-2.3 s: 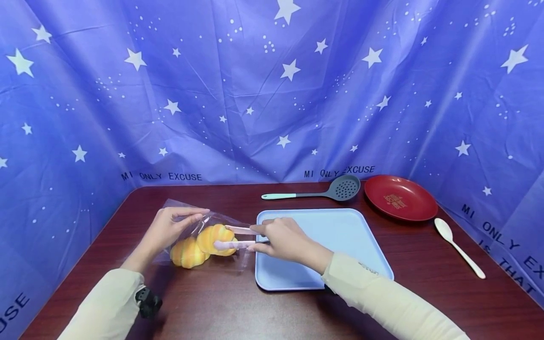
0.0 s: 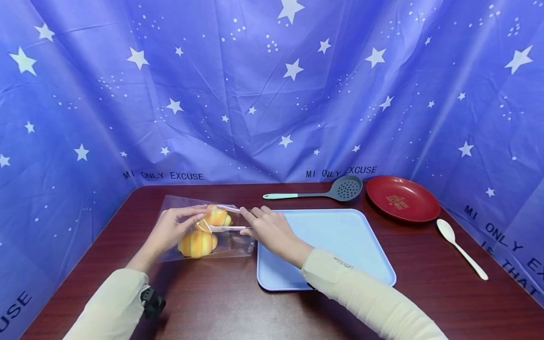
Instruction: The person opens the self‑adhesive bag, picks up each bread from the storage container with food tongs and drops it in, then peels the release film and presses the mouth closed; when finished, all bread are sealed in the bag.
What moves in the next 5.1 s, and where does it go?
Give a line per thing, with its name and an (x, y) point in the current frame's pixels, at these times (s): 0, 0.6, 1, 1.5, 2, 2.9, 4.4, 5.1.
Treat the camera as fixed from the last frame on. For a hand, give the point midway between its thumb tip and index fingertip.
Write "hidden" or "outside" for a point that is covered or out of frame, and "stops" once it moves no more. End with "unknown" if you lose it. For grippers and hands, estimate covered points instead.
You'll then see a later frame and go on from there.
pink-tipped food tongs: (241, 220) (239, 222) (240, 222) (268, 216) (310, 204) (396, 213) (419, 255) (417, 255)
clear self-adhesive bag: (199, 232) (197, 238) (199, 239) (200, 239) (202, 240) stops
yellow croissant bread: (214, 218) (214, 226) (212, 224) (215, 230) stops
right hand: (243, 222) (240, 226) (244, 225) (268, 219) (307, 207) (390, 215) (420, 264) (416, 258)

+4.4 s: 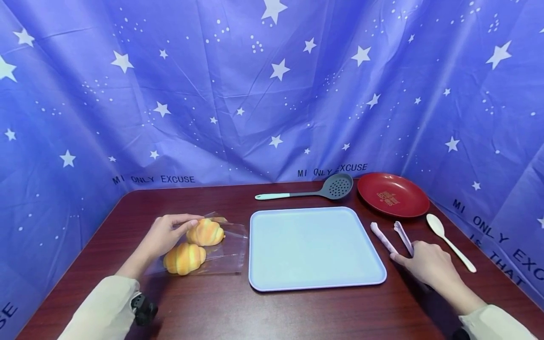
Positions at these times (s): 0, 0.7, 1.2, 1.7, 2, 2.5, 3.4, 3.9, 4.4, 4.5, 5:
yellow croissant bread: (185, 259) (185, 259) (185, 259) (185, 259) (185, 259) (185, 259) (185, 259) (185, 261) (187, 261) (190, 261) (197, 260)
left hand: (203, 222) (203, 221) (203, 222) (203, 222) (203, 223) (203, 223) (203, 223) (207, 225) (214, 210) (218, 210) (235, 221)
right hand: (410, 259) (405, 254) (353, 222) (302, 220) (280, 221) (242, 234) (220, 260) (214, 272) (214, 280) stops

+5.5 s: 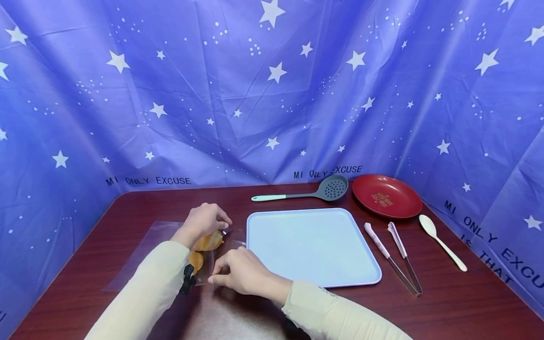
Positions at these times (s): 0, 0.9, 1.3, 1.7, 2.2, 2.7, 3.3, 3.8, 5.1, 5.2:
clear self-adhesive bag: (192, 253) (188, 258) (187, 255) (203, 235) (203, 223) (204, 213) stops
yellow croissant bread: (209, 241) (194, 234) (189, 227) (195, 215) (187, 205) (189, 204) (191, 210) (191, 221) stops
yellow croissant bread: (196, 262) (189, 263) (199, 255) (219, 232) (216, 218) (220, 215) (220, 220) (222, 220) (220, 226) (219, 226)
left hand: (232, 226) (209, 216) (193, 202) (184, 194) (170, 180) (167, 174) (169, 175) (173, 183) stops
right hand: (213, 284) (219, 265) (228, 236) (235, 213) (240, 189) (240, 178) (240, 179) (236, 179) (238, 187) (240, 189)

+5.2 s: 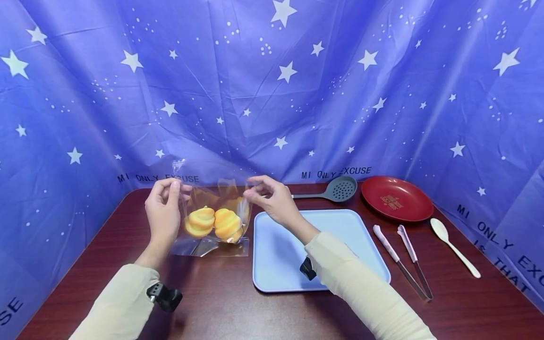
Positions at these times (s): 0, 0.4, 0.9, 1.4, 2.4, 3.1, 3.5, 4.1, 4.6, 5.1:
clear self-adhesive bag: (212, 211) (211, 211) (209, 212) (212, 207) (211, 216) (212, 216) (212, 217) (212, 219) stops
yellow croissant bread: (200, 222) (197, 225) (196, 226) (198, 217) (200, 231) stops
left hand: (181, 182) (182, 185) (185, 188) (168, 175) (168, 194) (169, 190) (170, 189) (169, 187) (173, 186) (179, 186)
right hand: (249, 189) (247, 200) (236, 190) (252, 173) (254, 189) (256, 190) (251, 175) (199, 187) (172, 184) (175, 182)

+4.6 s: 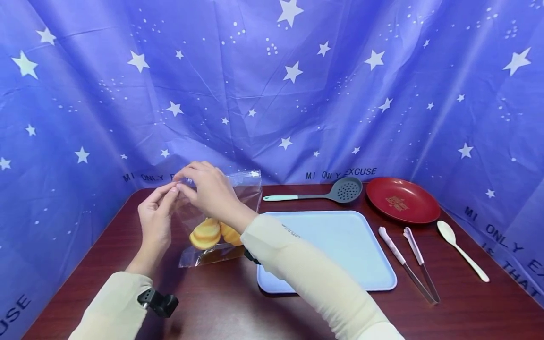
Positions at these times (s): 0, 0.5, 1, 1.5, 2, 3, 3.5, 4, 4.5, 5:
clear self-adhesive bag: (219, 223) (219, 223) (219, 223) (219, 218) (217, 216) (214, 215) (214, 214) (218, 213) (214, 214) (213, 213)
thin clear release film strip: hidden hidden hidden (202, 177) (228, 169) (257, 167) (292, 166) (301, 168) (304, 184) (299, 221)
left hand: (179, 186) (185, 186) (189, 186) (192, 183) (180, 183) (170, 182) (170, 181) stops
right hand: (178, 184) (181, 182) (193, 179) (202, 170) (232, 155) (300, 153) (338, 157) (349, 159) (346, 170) (313, 187)

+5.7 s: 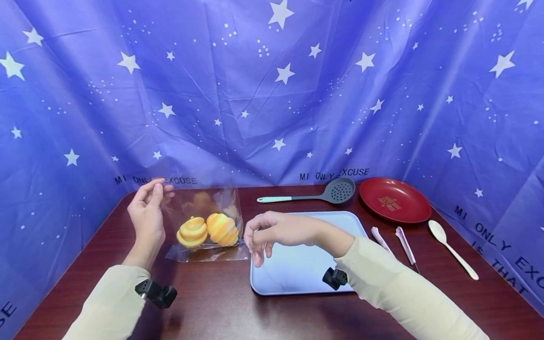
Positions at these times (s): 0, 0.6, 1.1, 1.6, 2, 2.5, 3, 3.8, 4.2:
thin clear release film strip: (267, 275) (266, 293) (261, 294) (256, 294) stops
left hand: (164, 181) (162, 181) (163, 182) (164, 181) (163, 182) (163, 183) (154, 186) (159, 188) (161, 188)
right hand: (256, 247) (235, 264) (228, 270) (234, 252) (237, 189) (230, 185) (241, 180) (245, 187) (246, 185)

